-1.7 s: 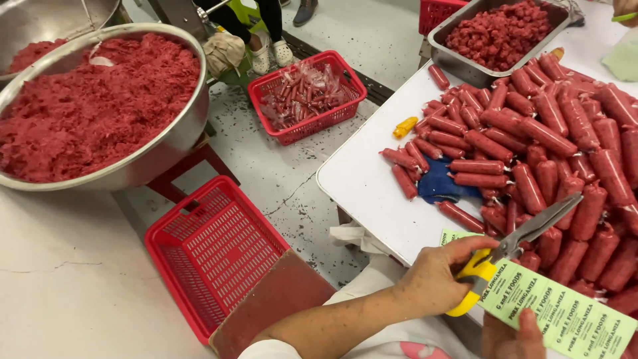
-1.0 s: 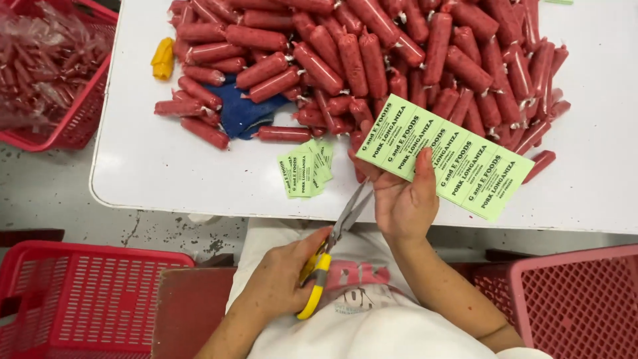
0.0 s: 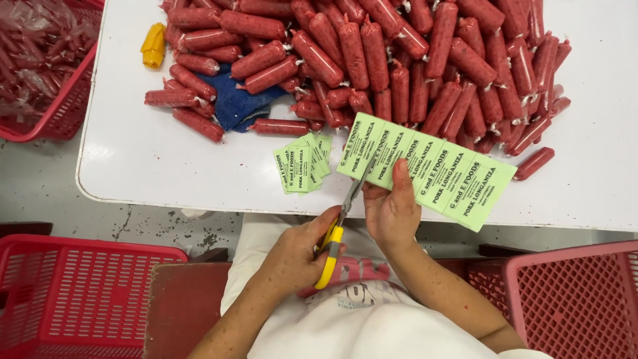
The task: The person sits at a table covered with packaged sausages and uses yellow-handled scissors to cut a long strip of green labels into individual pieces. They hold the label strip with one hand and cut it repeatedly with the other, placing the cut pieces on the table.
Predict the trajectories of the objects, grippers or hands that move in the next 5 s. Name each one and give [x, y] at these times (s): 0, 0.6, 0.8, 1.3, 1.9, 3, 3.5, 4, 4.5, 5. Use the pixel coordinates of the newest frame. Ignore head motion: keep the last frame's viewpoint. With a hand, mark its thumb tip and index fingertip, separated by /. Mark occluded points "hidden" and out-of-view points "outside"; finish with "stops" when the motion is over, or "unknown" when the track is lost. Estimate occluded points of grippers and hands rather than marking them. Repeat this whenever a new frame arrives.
yellow-handled scissors: [340, 221] [333, 222] [331, 221] [321, 208] [339, 158] [320, 169] [329, 183] [321, 182] [311, 187] [339, 222]
short green label strip: [426, 171] [400, 179] [390, 174] [377, 167] [402, 193] [385, 183] [390, 184] [379, 177] [423, 149] [413, 154]
left hand: [330, 256]/[340, 210] [338, 248]/[336, 211] [337, 247]/[335, 211] [332, 234]/[327, 206] [343, 205]/[333, 159] [337, 206]/[315, 153] [339, 210]/[325, 155] [335, 208]/[317, 152] [328, 228]/[320, 177] [321, 257]/[337, 204]
right hand: [406, 163]/[392, 145] [381, 173]/[365, 164] [373, 171]/[355, 162] [352, 164]/[332, 153] [368, 196]/[361, 165] [387, 212]/[371, 145] [385, 224]/[387, 149] [422, 191]/[393, 151] [433, 151]/[417, 132] [424, 155]/[411, 137]

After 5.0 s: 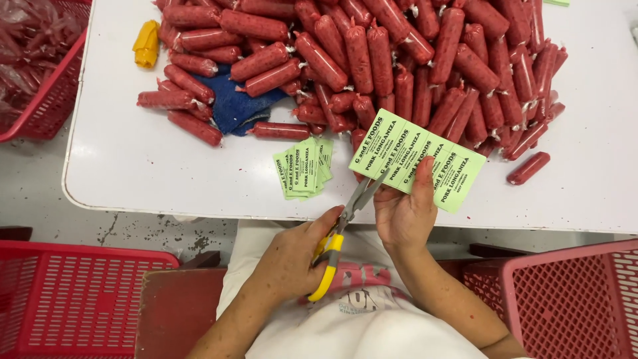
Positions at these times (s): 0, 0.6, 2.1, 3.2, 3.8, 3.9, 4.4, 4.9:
yellow-handled scissors: [341, 227] [340, 223] [327, 222] [333, 241] [343, 242] [344, 236] [345, 228] [341, 228]
short green label strip: [418, 160] [415, 160] [375, 183] [421, 159] [418, 158] [412, 161] [407, 163] [401, 164]
left hand: [323, 263]/[339, 210] [327, 258]/[337, 209] [334, 252]/[325, 211] [320, 277]/[329, 225] [327, 275]/[337, 227] [330, 269]/[339, 219] [328, 263]/[339, 214] [323, 262]/[335, 215]
right hand: [430, 161]/[415, 142] [425, 161]/[410, 142] [369, 178]/[355, 165] [424, 152]/[392, 126] [422, 152]/[380, 132] [416, 155]/[375, 136] [407, 157]/[378, 135] [399, 158]/[370, 137]

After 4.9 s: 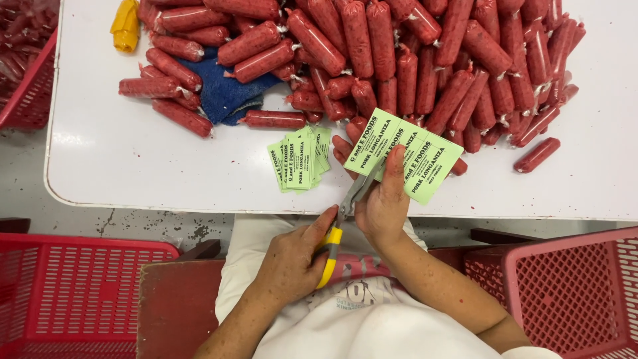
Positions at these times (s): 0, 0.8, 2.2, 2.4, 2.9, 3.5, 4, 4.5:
yellow-handled scissors: [339, 221] [331, 220] [324, 207] [321, 209] [356, 152] [329, 193] [348, 219] [353, 216]
short green label strip: [403, 156] [376, 164] [361, 163] [373, 163] [393, 187] [415, 141] [421, 132] [420, 135]
left hand: [321, 256]/[333, 208] [327, 249]/[328, 207] [334, 235]/[324, 201] [333, 241]/[323, 204] [359, 197]/[347, 146] [337, 223]/[327, 179] [328, 253]/[346, 203] [332, 249]/[348, 200]
right hand: [400, 149]/[369, 125] [372, 159]/[328, 145] [344, 164]/[330, 146] [357, 157]/[344, 128] [387, 185]/[356, 155] [443, 152]/[420, 123] [453, 144]/[413, 114] [451, 145]/[413, 117]

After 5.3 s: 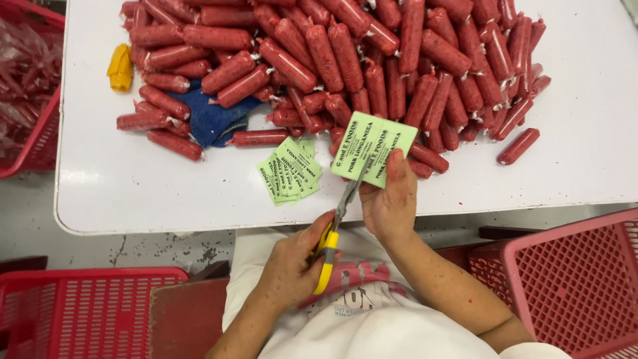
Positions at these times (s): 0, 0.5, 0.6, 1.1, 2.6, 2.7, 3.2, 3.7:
yellow-handled scissors: [335, 225] [322, 232] [323, 230] [314, 226] [268, 213] [270, 208] [224, 172] [247, 187]
short green label strip: [374, 150] [342, 163] [340, 161] [323, 165] [310, 162] [317, 158] [436, 109] [296, 172]
left hand: [326, 255]/[333, 212] [330, 261]/[323, 221] [331, 260]/[322, 219] [324, 251]/[314, 213] [286, 240]/[267, 206] [284, 234]/[261, 202] [256, 191]/[234, 173] [270, 201]/[240, 176]
right hand: [398, 153]/[366, 134] [366, 162]/[333, 153] [362, 163]/[333, 159] [342, 162]/[315, 163] [297, 189]/[318, 137] [315, 182]/[324, 144] [420, 138]/[412, 130] [300, 199]/[310, 133]

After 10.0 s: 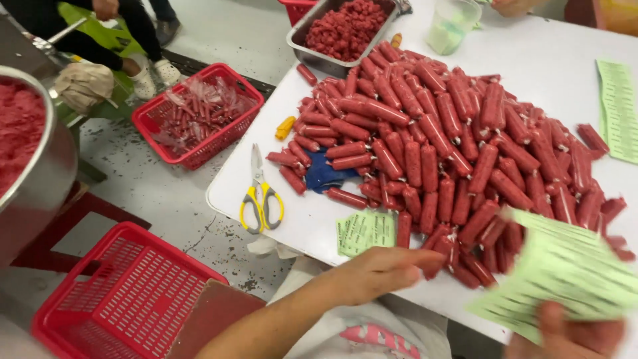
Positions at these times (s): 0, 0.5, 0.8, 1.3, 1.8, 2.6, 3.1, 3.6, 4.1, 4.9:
long green label strip: hidden [483, 268] [463, 319] outside [606, 284] [599, 318] [622, 314] [604, 332] [550, 325] [523, 326]
left hand: [412, 264]/[430, 248] [469, 305]/[485, 295] [438, 333]/[450, 329] [462, 310]/[466, 258] [476, 316]/[467, 279] [476, 321]/[482, 292] [483, 323]/[488, 276] [460, 280]/[463, 279] [407, 270]/[408, 273] [383, 275]/[389, 262]

